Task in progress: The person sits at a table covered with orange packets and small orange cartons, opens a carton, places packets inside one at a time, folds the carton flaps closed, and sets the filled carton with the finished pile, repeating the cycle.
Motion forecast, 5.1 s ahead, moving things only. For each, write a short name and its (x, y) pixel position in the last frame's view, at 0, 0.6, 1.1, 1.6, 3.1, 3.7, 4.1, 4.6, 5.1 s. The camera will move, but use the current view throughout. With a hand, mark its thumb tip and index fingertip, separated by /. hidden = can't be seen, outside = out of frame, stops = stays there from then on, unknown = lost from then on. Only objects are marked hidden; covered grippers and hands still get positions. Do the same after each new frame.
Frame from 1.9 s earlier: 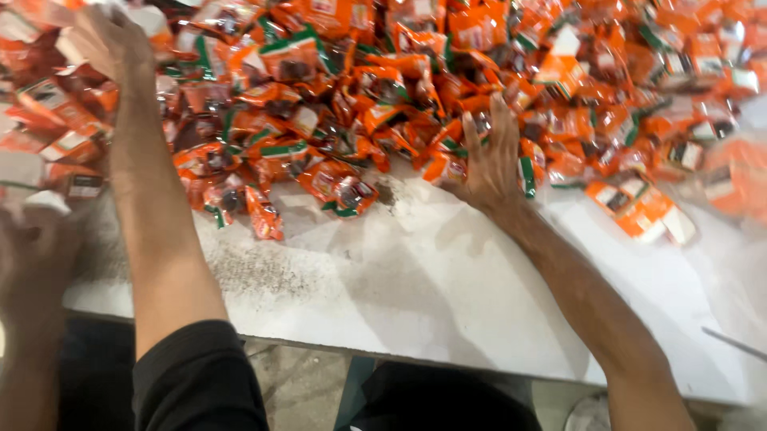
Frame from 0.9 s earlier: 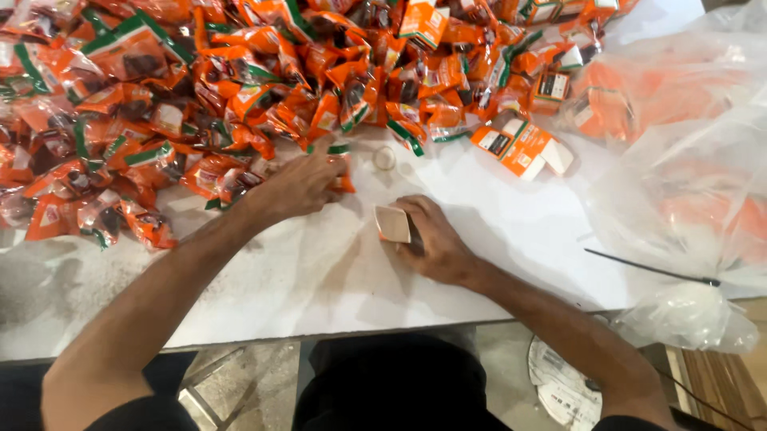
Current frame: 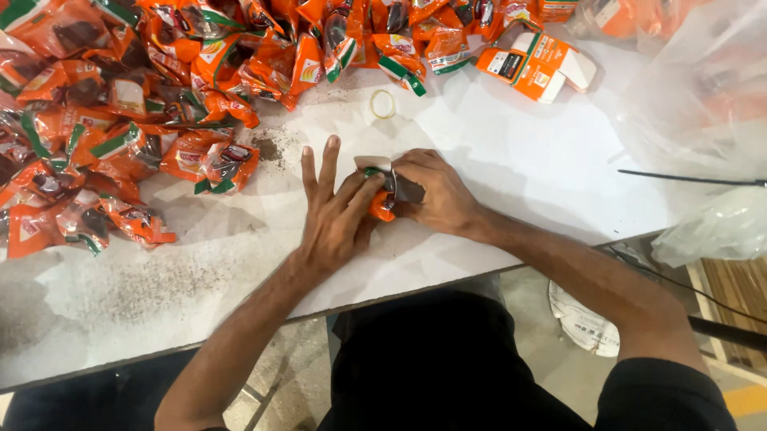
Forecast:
small orange carton: (389, 180) (375, 177) (378, 178) (386, 189) (481, 69) stops
small orange carton: hidden hidden hidden hidden (214, 2) (371, 179) (385, 182) (378, 184) (364, 183)
orange and green packet: (380, 196) (375, 180) hidden hidden hidden hidden hidden hidden hidden
orange and green packet: (228, 165) (228, 165) (228, 165) (228, 165) (228, 165) (264, 169) (371, 192) (370, 185) hidden
left hand: (374, 208)/(376, 177) (375, 176)/(360, 162) (365, 179)/(372, 172) (389, 213)/(383, 179) (196, 43)/(193, 4) (269, 182)/(257, 143) (360, 209)/(375, 205) (360, 187)/(361, 171) (357, 172)/(352, 174)
right hand: (391, 213)/(391, 170) (387, 207)/(397, 153) (395, 207)/(382, 173) (401, 204)/(413, 174) (386, 198)/(394, 134) (378, 207)/(375, 165) (387, 212)/(377, 170) (381, 213)/(374, 165) (381, 208)/(370, 174)

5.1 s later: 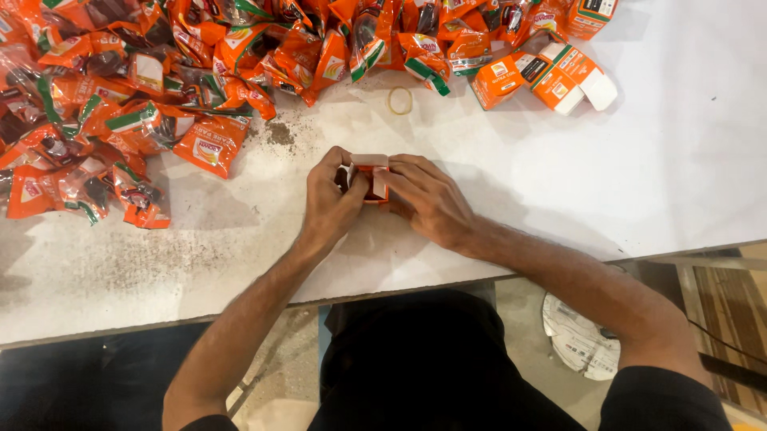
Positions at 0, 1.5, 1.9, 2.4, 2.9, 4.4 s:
small orange carton: (372, 181) (384, 185) (391, 182) (455, 129) (578, 88) (595, 86)
small orange carton: hidden hidden outside outside hidden (392, 160)
orange and green packet: (424, 62) (424, 62) (424, 62) (424, 62) (424, 62) (395, 169)
left hand: (366, 170)/(361, 171) (380, 209)/(382, 178) (378, 206)/(376, 192) (379, 113)/(375, 82) unknown
right hand: (386, 208)/(379, 173) (392, 204)/(397, 173) (389, 204)/(400, 172) (441, 154)/(453, 99) (538, 119)/(593, 55) (410, 196)/(405, 142)

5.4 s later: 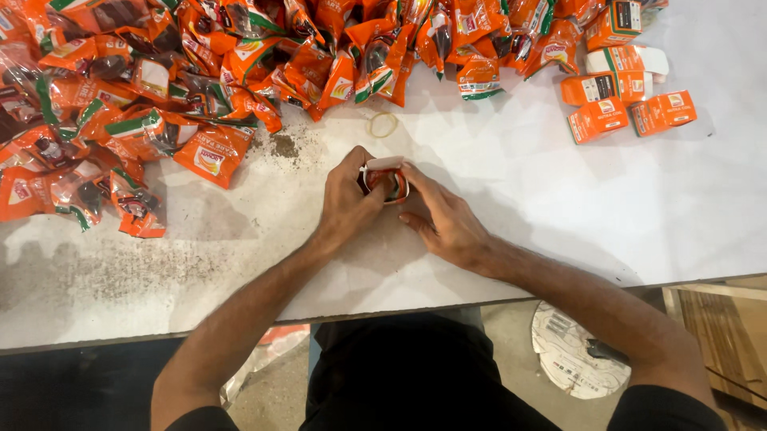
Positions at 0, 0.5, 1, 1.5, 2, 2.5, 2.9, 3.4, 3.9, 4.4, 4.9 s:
small orange carton: (386, 181) (389, 186) (399, 188) (401, 188) (529, 91) (558, 98) stops
orange and green packet: (339, 80) (339, 80) (339, 80) (339, 80) (339, 80) (339, 80) (338, 73) (361, 170) (410, 197) (411, 189) hidden
left hand: (384, 178)/(376, 171) (382, 181)/(386, 179) (396, 213)/(397, 188) (401, 219)/(394, 201) unknown
right hand: (402, 219)/(407, 165) (406, 212)/(394, 178) (411, 207)/(421, 181) (406, 207)/(411, 167) (450, 174)/(475, 121) (430, 189)/(447, 135) (404, 209)/(416, 160) (402, 216)/(416, 168) (408, 215)/(413, 172) (405, 217)/(417, 169) (403, 217)/(405, 177)

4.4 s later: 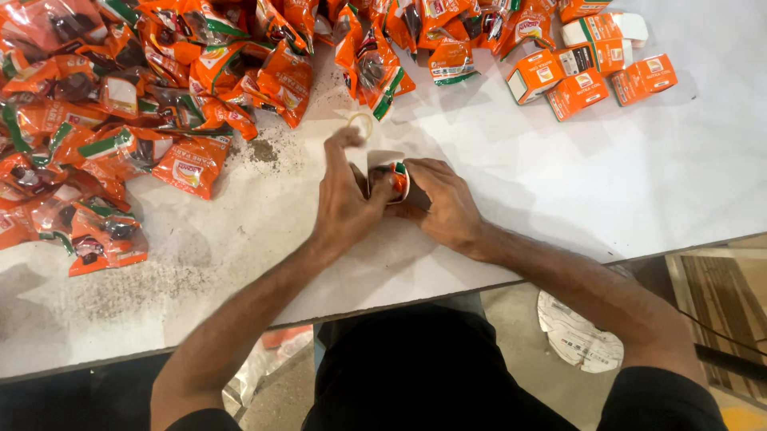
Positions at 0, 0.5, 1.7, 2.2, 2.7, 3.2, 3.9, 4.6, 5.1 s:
small orange carton: (388, 180) (380, 178) (388, 190) (557, 82) (565, 82) stops
left hand: (384, 178)/(365, 148) (374, 188)/(378, 169) (382, 221)/(390, 196) (287, 164)/(257, 128) outside outside outside outside outside
right hand: (392, 211)/(400, 161) (390, 211)/(387, 171) (387, 214)/(402, 173) (530, 98)/(559, 60) (386, 208)/(371, 169) (399, 209)/(382, 170) (333, 228)/(313, 192) (194, 193)/(166, 180) (258, 134)/(226, 121)

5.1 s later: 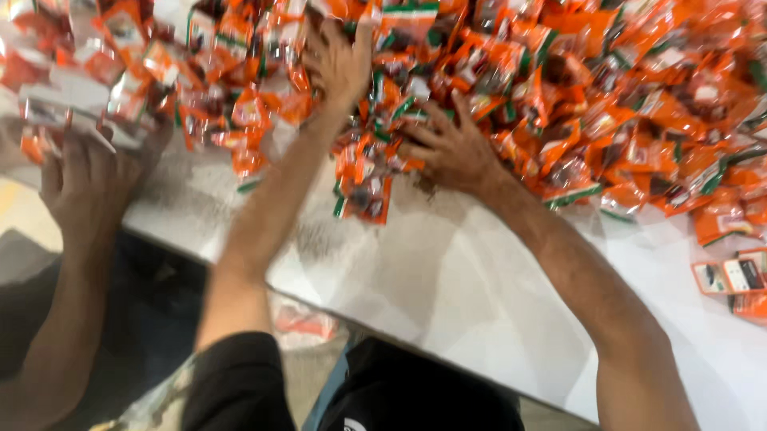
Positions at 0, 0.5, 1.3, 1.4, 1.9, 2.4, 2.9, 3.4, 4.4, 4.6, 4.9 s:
small orange carton: hidden hidden (510, 260) (501, 265) (509, 283) (500, 283) (494, 287) (491, 273) (503, 283) (503, 282) (621, 252)
orange and green packet: (378, 172) (378, 172) (401, 172) (404, 172) (417, 172) (498, 287) (497, 285) hidden hidden hidden hidden
left hand: (370, 16)/outside (190, 34)/outside (462, 190)/(461, 162) (460, 181)/(453, 147) (410, 208)/(417, 181) (485, 304)/(503, 288) (495, 289)/(491, 257) (492, 285)/(497, 266) (491, 306)/(501, 291) (477, 308)/(490, 297) (321, 139)/(321, 131)
right hand: (418, 170)/(404, 149) (427, 260)/(426, 222) (518, 288)/(522, 242) (502, 295)/(520, 253) (497, 310)/(529, 280) (491, 311)/(514, 281) (484, 311)/(515, 280) (493, 314)/(512, 275) (495, 303)/(530, 290) (497, 306)/(524, 270) (558, 289)/(596, 258)

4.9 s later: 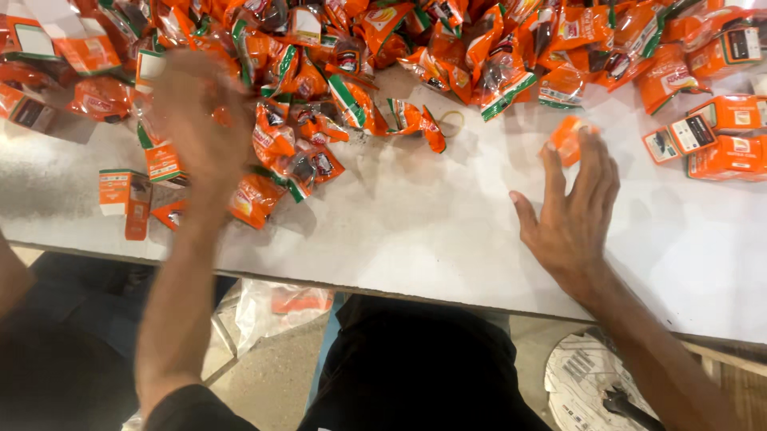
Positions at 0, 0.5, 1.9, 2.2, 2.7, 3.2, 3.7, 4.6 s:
small orange carton: (568, 140) (631, 109) stops
small orange carton: hidden (369, 101) (471, 198) (475, 195) (469, 194) (467, 190) (464, 188) (468, 195)
orange and green packet: (417, 123) (417, 123) (439, 214) (479, 204) (485, 182) hidden hidden hidden
left hand: (229, 94)/(223, 83) (357, 162)/(370, 145) (436, 225)/(423, 207) (458, 219)/(464, 195) (467, 182)/(463, 161) (455, 185)/(470, 171) (456, 182)/(450, 168) (459, 217)/(471, 190)
right hand: (512, 192)/(539, 148) (463, 208)/(448, 176) (457, 223)/(474, 179) (461, 221)/(473, 183) (456, 221)/(475, 173) (461, 219)/(475, 178) (463, 216)/(475, 187) (464, 215)/(493, 187)

